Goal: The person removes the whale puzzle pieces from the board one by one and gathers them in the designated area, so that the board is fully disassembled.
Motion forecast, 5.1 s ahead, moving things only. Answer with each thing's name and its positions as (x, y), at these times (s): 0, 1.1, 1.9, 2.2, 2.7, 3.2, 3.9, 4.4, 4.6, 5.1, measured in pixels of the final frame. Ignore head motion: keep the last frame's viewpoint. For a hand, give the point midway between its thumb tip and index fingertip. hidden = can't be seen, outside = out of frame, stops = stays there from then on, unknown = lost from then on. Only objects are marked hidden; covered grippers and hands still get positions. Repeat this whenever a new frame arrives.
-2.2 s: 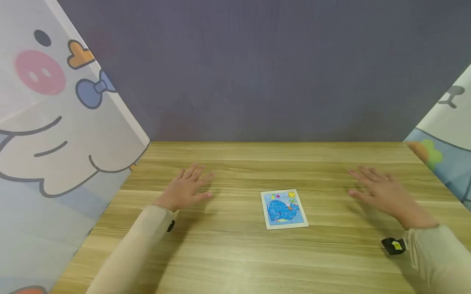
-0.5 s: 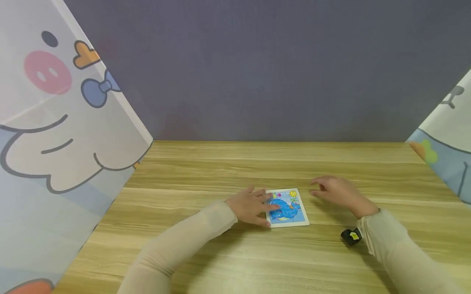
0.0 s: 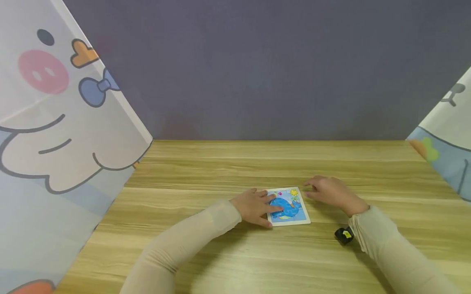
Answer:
puzzle piece with yellow sun: (294, 194) (293, 195) (294, 196) (294, 195) (293, 195) (293, 195) (296, 194) (303, 192) (308, 192) (324, 191)
right hand: (308, 192) (298, 197) (297, 199) (297, 198) (296, 196) (298, 196) (300, 194) (309, 192) (315, 190) (331, 188)

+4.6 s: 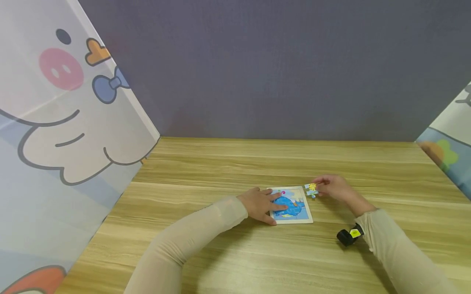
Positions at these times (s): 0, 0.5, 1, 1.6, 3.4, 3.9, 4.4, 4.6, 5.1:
puzzle piece with yellow sun: (311, 190) (327, 189) (341, 187) (358, 188) hidden (378, 196) stops
right hand: (318, 189) (334, 186) (349, 184) (368, 183) unknown

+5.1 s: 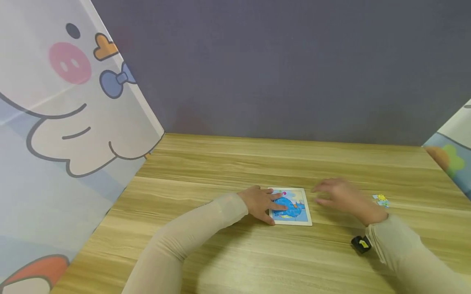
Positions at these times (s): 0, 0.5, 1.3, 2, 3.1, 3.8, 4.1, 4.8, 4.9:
right hand: (314, 199) (306, 205) (304, 210) stops

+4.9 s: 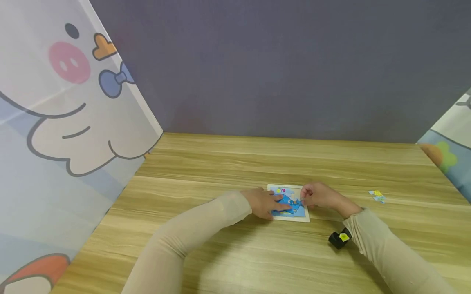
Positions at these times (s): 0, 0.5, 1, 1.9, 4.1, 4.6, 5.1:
blue and orange edge puzzle piece: (297, 202) (296, 202) (296, 202) (310, 196) hidden hidden (388, 216)
left hand: (285, 218) (291, 226) (288, 226) (288, 223) (281, 213) stops
right hand: (305, 205) (304, 207) (303, 205) (316, 194) unknown

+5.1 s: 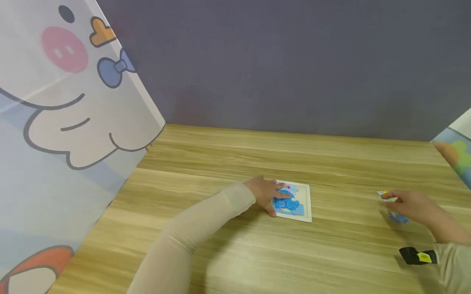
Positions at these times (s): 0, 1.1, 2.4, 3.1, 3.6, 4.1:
light blue corner puzzle piece: (299, 210) (299, 209) (302, 209) (323, 212) (340, 216) (361, 223)

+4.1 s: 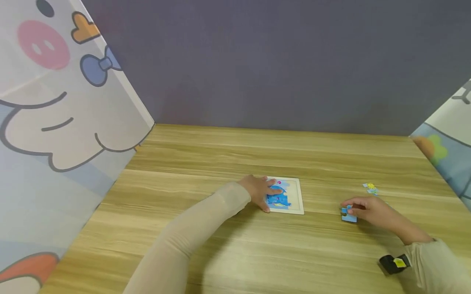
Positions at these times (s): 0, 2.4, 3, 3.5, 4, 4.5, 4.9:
light blue corner puzzle piece: (349, 215) (400, 234) stops
right hand: (350, 213) (383, 211) (327, 191) (308, 189) (301, 188) (293, 188) (291, 187)

